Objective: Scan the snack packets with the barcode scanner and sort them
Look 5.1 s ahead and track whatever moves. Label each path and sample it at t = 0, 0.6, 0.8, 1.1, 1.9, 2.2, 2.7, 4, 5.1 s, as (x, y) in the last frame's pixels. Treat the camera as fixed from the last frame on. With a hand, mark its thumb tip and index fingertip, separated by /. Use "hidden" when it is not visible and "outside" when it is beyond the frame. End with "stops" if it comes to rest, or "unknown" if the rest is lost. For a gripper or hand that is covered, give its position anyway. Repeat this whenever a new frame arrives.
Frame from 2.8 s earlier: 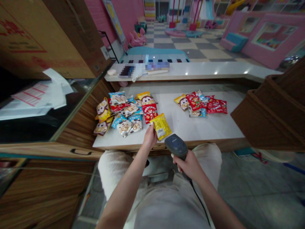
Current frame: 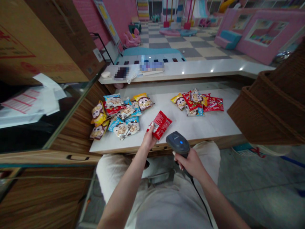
gray handheld barcode scanner: (178, 144) (175, 143) (175, 143) (177, 144) (199, 141) (195, 140) (190, 141) (173, 143) (174, 142)
red snack packet: (161, 125) (162, 125) (162, 125) (161, 125) (187, 100) (191, 98) (183, 108) stops
yellow snack packet: (143, 101) (143, 101) (143, 101) (143, 101) (143, 101) (143, 101) (141, 99) (160, 124) (160, 125)
left hand: (153, 122)/(156, 120) (150, 121)/(158, 118) (151, 120)/(158, 118) (151, 122)/(158, 119) (202, 105)/(189, 95) (196, 105)/(190, 95) (150, 106)/(149, 99) (153, 121)/(157, 119) (158, 124)/(159, 118)
right hand: (173, 154)/(177, 159) (171, 153)/(174, 158) (171, 153)/(175, 158) (172, 154)/(176, 158) (194, 150)/(195, 156) (190, 149)/(191, 156) (183, 151)/(186, 157) (169, 153)/(173, 158) (171, 152)/(173, 157)

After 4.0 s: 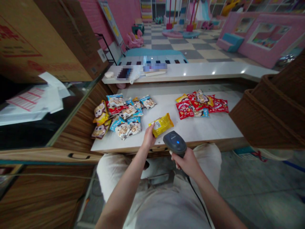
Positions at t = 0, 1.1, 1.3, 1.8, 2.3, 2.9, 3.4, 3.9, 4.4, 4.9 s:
gray handheld barcode scanner: (175, 144) (176, 143) (176, 143) (175, 143) (181, 144) (195, 143) (189, 142) (187, 142) (181, 144) (176, 144)
yellow snack packet: (162, 125) (162, 126) (161, 125) (161, 125) (163, 123) (189, 98) (190, 103) stops
blue snack packet: (148, 102) (148, 102) (148, 102) (148, 102) (148, 102) (148, 102) (147, 100) (159, 106) (158, 124) (161, 126)
left hand: (155, 122)/(159, 119) (160, 125)/(160, 119) (158, 123)/(160, 119) (157, 124)/(159, 119) (159, 121)/(161, 116) (203, 110)/(197, 98) (163, 105)/(157, 97) (163, 109)/(159, 104) (148, 119)/(154, 119) (154, 123)/(155, 124)
right hand: (171, 154)/(174, 159) (172, 153)/(175, 158) (172, 153)/(175, 158) (171, 154)/(175, 159) (175, 153)/(179, 158) (189, 151)/(190, 156) (183, 151)/(186, 156) (182, 152)/(184, 157) (175, 154)/(178, 159) (172, 154)/(175, 159)

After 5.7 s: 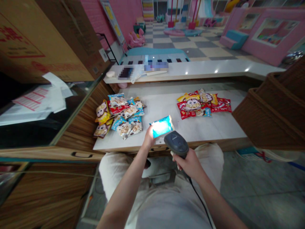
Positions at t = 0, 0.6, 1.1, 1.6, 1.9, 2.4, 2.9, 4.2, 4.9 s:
gray handheld barcode scanner: (176, 144) (180, 144) (200, 141) (201, 142) (189, 143) (178, 144) (179, 142) (170, 142) (183, 141)
blue snack packet: (162, 127) (161, 125) (195, 94) (203, 98) stops
blue snack packet: (122, 127) (122, 127) (122, 127) (122, 127) (122, 127) (122, 125) (124, 126) (156, 128) (159, 117)
left hand: (155, 121)/(158, 122) (154, 121)/(157, 122) (199, 98)/(194, 90) (205, 105)/(204, 95) (158, 125)/(157, 115) (129, 131)/(124, 123) (112, 129)/(118, 127) (152, 124)/(151, 126) (156, 114)/(156, 114)
right hand: (172, 154)/(175, 160) (175, 154)/(179, 159) (192, 148)/(194, 155) (194, 147)/(196, 154) (183, 150)/(185, 155) (173, 152)/(176, 157) (173, 152)/(175, 157) (166, 151)/(169, 159) (177, 150)/(180, 156)

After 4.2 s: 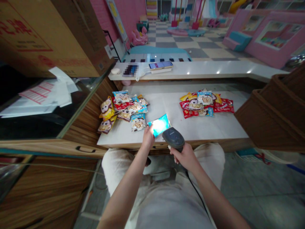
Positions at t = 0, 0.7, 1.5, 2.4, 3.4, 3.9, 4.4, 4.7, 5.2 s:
gray handheld barcode scanner: (173, 139) (186, 139) (193, 139) (183, 140) (175, 140) (174, 140) (182, 140) (192, 139) (193, 139)
blue snack packet: (160, 125) (163, 115) (180, 102) stops
blue snack packet: (139, 122) (139, 122) (139, 122) (143, 119) (160, 123) (161, 123) (174, 104) (182, 93) (189, 98)
left hand: (155, 121)/(155, 123) (159, 112)/(159, 112) (178, 113)/(178, 104) (146, 128)/(141, 118) (148, 119)/(154, 119) (151, 117)/(155, 120) unknown
right hand: (169, 148)/(172, 155) (180, 147)/(183, 153) (186, 146)/(187, 152) (177, 150)/(179, 155) (171, 149)/(174, 153) (170, 149)/(173, 155) (177, 148)/(180, 154) (187, 147)/(189, 152) (186, 146)/(188, 152)

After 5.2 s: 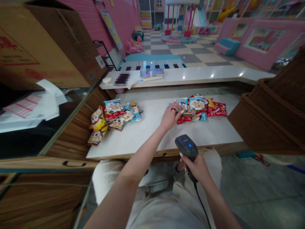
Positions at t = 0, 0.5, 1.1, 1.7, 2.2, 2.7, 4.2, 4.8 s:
gray handheld barcode scanner: (187, 148) (175, 147) (173, 147) (168, 149) (163, 148) (175, 149) stops
blue snack packet: (113, 106) (111, 104) (126, 111) (149, 130) (150, 131) (151, 127) (185, 103) (185, 103)
red snack packet: (113, 115) (113, 115) (113, 115) (113, 115) (113, 115) (113, 115) (111, 110) (131, 120)
left hand: (182, 112)/(179, 104) (124, 111)/(116, 100) (129, 116)/(127, 109) (138, 127)/(145, 124) (140, 127)/(146, 125) (145, 123)/(149, 121) (121, 118)/(117, 106) (128, 123)/(129, 120)
right hand: (179, 155)/(182, 161) (168, 156)/(172, 163) (167, 157)/(170, 164) (163, 159)/(167, 165) (159, 159)/(163, 165) (169, 157)/(173, 164) stops

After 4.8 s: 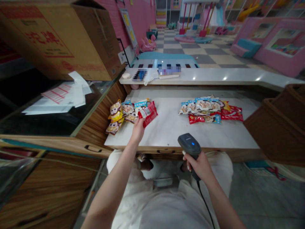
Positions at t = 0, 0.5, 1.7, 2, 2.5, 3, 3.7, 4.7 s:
gray handheld barcode scanner: (190, 146) (182, 146) (189, 146) (196, 146) (198, 145) (194, 146) (191, 146) (179, 145)
red snack packet: (148, 114) (164, 128) (168, 119) (185, 114) (190, 109) (185, 111) stops
blue snack packet: (141, 106) (141, 106) (141, 106) (141, 106) (141, 106) (141, 106) (143, 107) (165, 128)
left hand: (145, 117)/(145, 114) (160, 126)/(161, 126) (166, 118)/(166, 118) (190, 120)/(184, 109) (202, 119)/(192, 106) (177, 118)/(173, 108) (148, 113)/(143, 104) (159, 125)/(160, 122)
right hand: (183, 154)/(185, 161) (176, 154)/(180, 160) (183, 155)/(186, 161) (190, 154)/(192, 160) (191, 153)/(193, 159) (186, 154)/(189, 160) (184, 154)/(186, 160) (174, 155)/(178, 160)

